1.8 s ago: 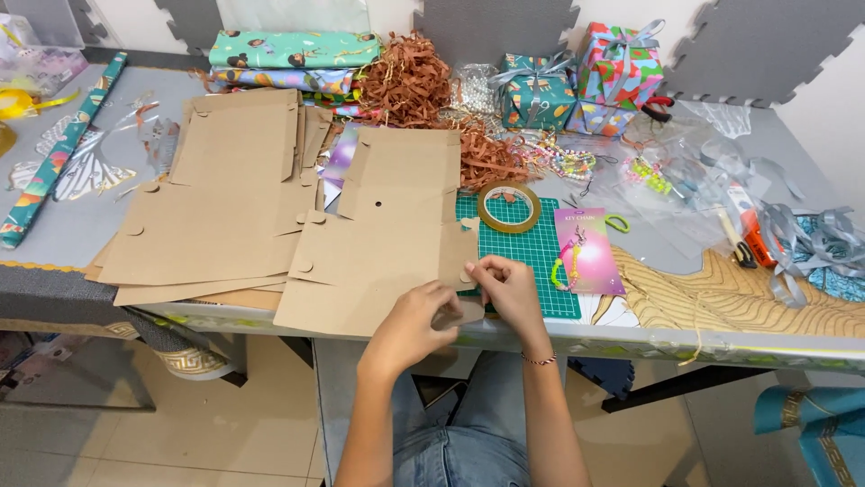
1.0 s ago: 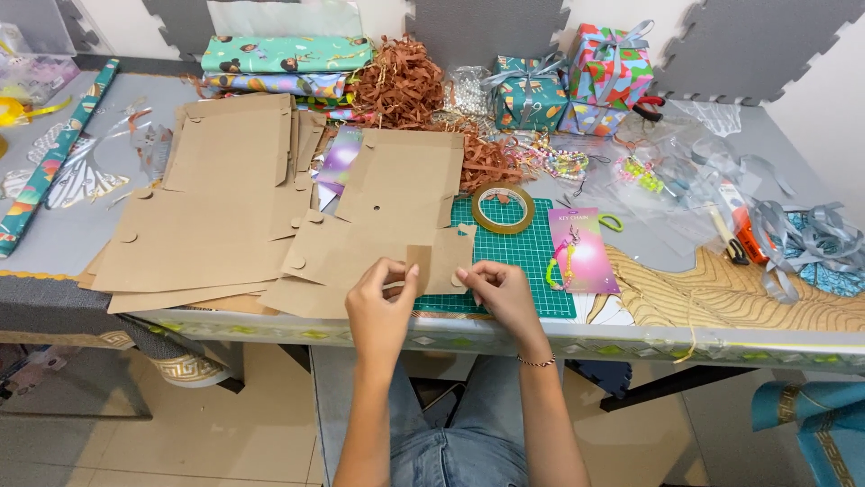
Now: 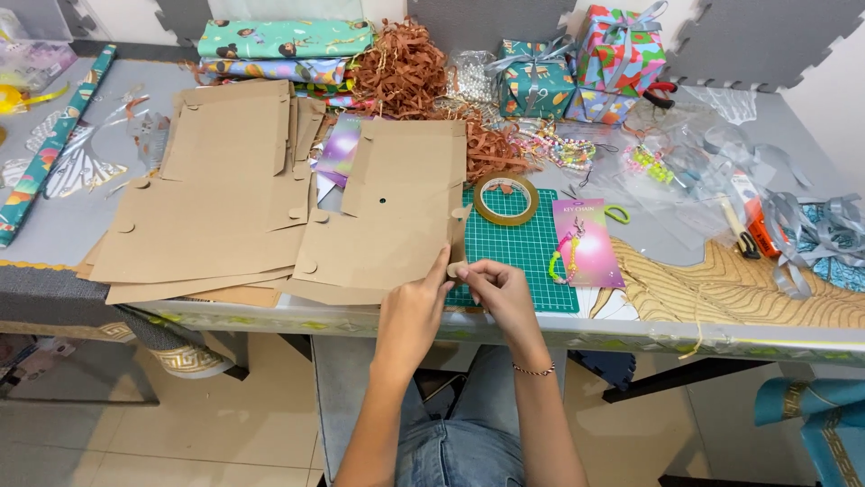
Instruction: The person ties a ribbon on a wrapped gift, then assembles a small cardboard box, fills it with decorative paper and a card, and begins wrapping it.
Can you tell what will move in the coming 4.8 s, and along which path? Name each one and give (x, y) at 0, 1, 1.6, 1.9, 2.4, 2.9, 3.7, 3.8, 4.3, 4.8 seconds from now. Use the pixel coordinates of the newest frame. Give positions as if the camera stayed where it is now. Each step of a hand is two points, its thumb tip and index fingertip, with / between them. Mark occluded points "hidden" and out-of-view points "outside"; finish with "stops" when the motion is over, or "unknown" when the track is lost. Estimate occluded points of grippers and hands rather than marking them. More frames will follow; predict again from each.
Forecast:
brown cardboard box: (388, 223) (392, 221) (392, 221) (391, 222) (392, 220) (391, 220) (395, 227) (392, 227) (385, 225) (412, 247)
left hand: (448, 287)/(446, 247) (457, 289)/(451, 243) (450, 292)/(452, 243) (449, 292)/(448, 244) (448, 293)/(451, 245) (450, 296)/(458, 247) (430, 301)/(417, 283) (435, 270)/(422, 261) (451, 241)/(452, 236) (463, 207)/(450, 215)
right hand: (460, 271)/(454, 277) (463, 266)/(457, 271) (466, 268)/(460, 269) (462, 267)/(460, 276) (458, 273)/(459, 280) (456, 268)/(455, 276) (472, 232)/(466, 254) (468, 230)/(466, 249) (466, 223)/(460, 227) (497, 245)/(472, 228)

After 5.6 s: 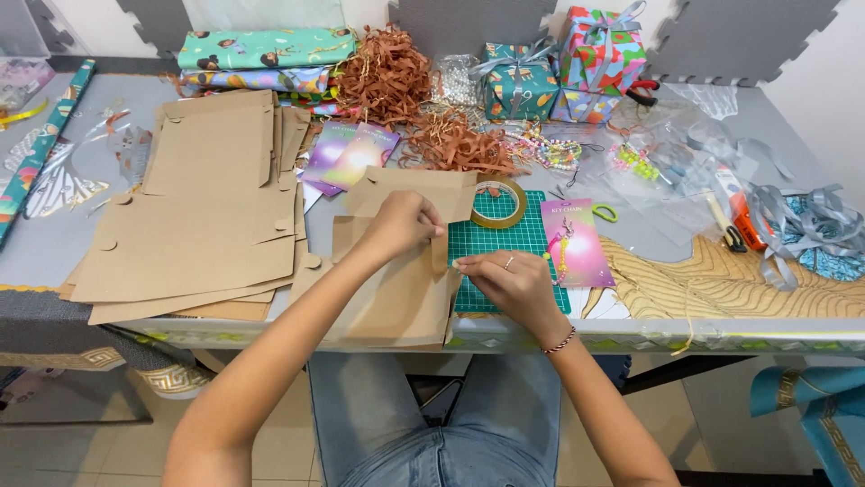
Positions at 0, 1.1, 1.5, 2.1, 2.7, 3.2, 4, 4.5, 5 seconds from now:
left hand: (438, 233)/(439, 229) (437, 258)/(428, 262) (438, 266)/(432, 271) (431, 264)/(427, 273) (432, 269)/(439, 253) (432, 289)/(445, 263) (339, 294)/(378, 290) (403, 391)/(425, 340) (441, 398)/(431, 380)
right hand: (463, 269)/(461, 272) (458, 278)/(452, 287) (456, 279)/(451, 287) (453, 277)/(454, 285) (460, 272)/(449, 279) (455, 264)/(449, 270) (465, 226)/(457, 234) (463, 361)/(463, 361) (444, 313)/(445, 303)

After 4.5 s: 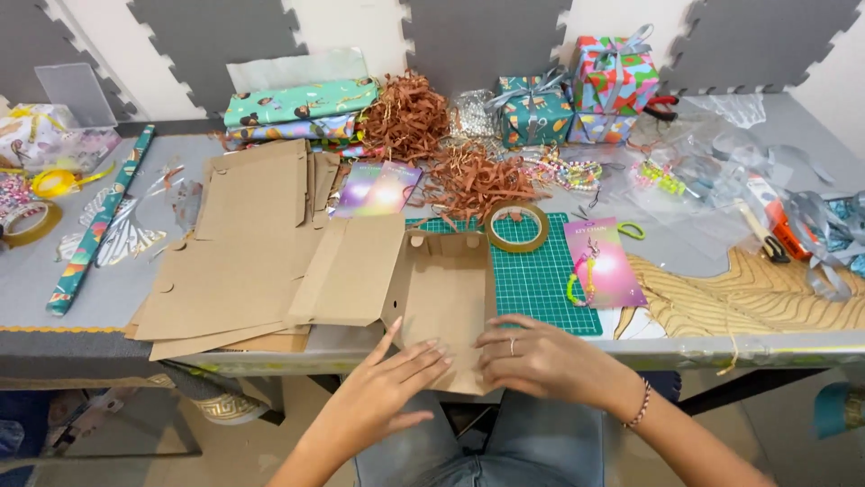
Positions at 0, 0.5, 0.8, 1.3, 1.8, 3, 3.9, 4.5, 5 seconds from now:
brown cardboard box: (406, 291) (413, 301) (400, 310) (401, 304) (395, 300) (392, 303) (404, 299) stops
left hand: (431, 416)/(450, 363) (468, 422)/(458, 404) (473, 364)/(457, 328) (477, 342)/(490, 322) (460, 337)/(485, 321) (420, 375)/(426, 330) (438, 330)/(436, 333) (440, 336)/(446, 335) (431, 349)/(435, 323)
right hand: (487, 383)/(488, 384) (467, 336)/(468, 327) (504, 385)/(501, 371) (497, 357)/(494, 364) (496, 332)/(483, 338) (499, 310)/(482, 303) (453, 335)/(451, 347) (454, 341)/(446, 316) (447, 343)/(444, 328)

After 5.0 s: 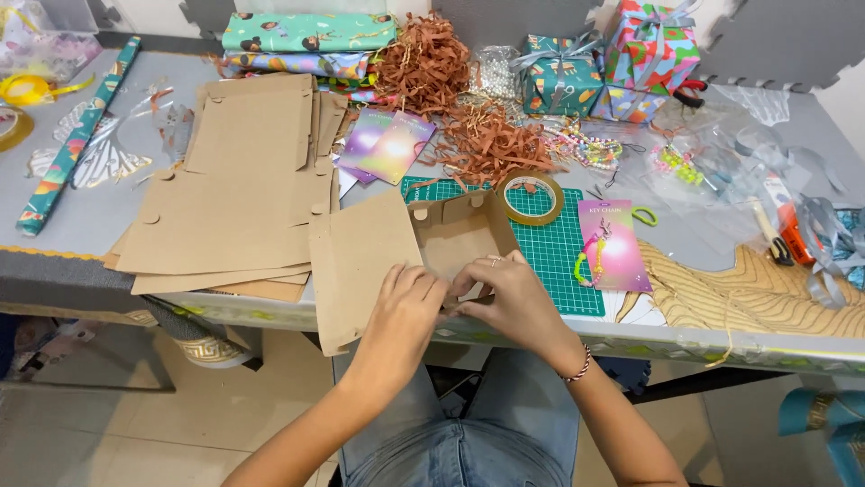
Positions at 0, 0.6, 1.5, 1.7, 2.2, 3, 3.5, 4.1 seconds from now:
brown cardboard box: (416, 257) (431, 262) (438, 262) (462, 250) (480, 223) (467, 250) (453, 249) (440, 262)
left hand: (438, 315)/(446, 289) (448, 320)/(453, 310) (431, 313)/(475, 290) (453, 289)/(476, 284) (448, 238)/(440, 217) (489, 272)/(483, 273) (503, 308)/(495, 284) (506, 331)/(503, 292)
right hand: (457, 311)/(457, 296) (456, 305)/(456, 311) (470, 211)/(466, 194) (451, 178)/(460, 150) (555, 169)/(556, 147) (528, 262)/(528, 265) (510, 286)/(517, 292) (506, 288)/(510, 251)

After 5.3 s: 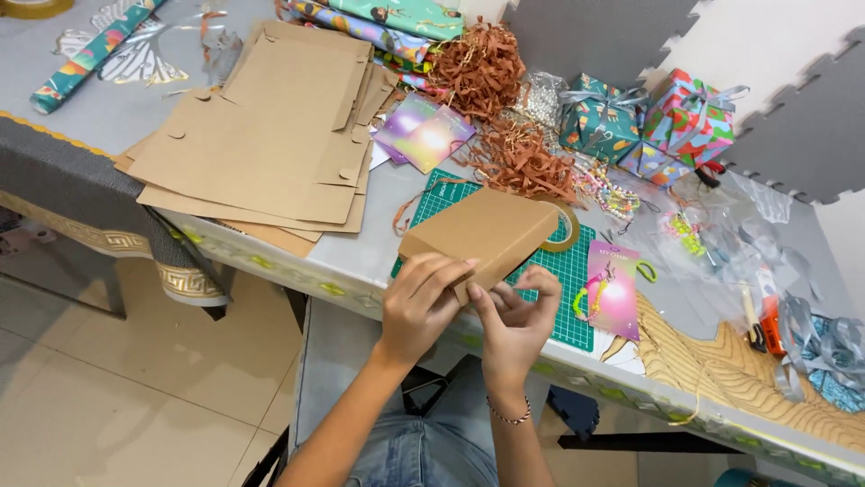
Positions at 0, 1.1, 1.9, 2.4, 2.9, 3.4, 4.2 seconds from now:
brown cardboard box: (476, 241) (506, 241) (498, 238) (502, 242) (508, 243) (507, 240) (513, 247)
left hand: (457, 264)/(476, 264) (466, 276)/(466, 274) (465, 264)/(468, 266) (462, 260)/(463, 266) (479, 282)/(484, 281) (480, 283)/(486, 277) (469, 272)/(476, 273)
right hand: (484, 284)/(523, 290) (498, 280)/(555, 289) (489, 284)/(507, 291) (479, 289)/(488, 289) (485, 289)/(490, 285) (492, 292)/(492, 274) (482, 319)/(485, 274)

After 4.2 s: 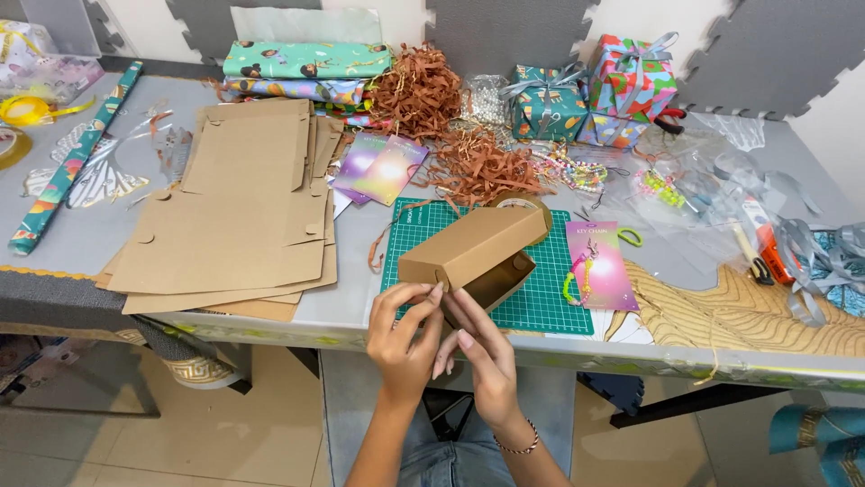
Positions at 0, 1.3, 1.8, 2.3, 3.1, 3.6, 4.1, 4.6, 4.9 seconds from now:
brown cardboard box: (473, 257) (435, 270) (437, 270) (435, 268) (436, 260) stops
bunch of brown shredded paper: (485, 169) (534, 81) (527, 87) (510, 102) (399, 306) (399, 317) (413, 320) (426, 315) (419, 320)
left hand: (436, 293)/(441, 293) (374, 204)/(360, 178) (383, 215)/(376, 178) (369, 216)/(365, 184) (368, 221)/(363, 190) (367, 220)/(362, 188) (363, 220)/(358, 190) stops
right hand: (463, 334)/(458, 288) (562, 64)/(554, 56) unknown

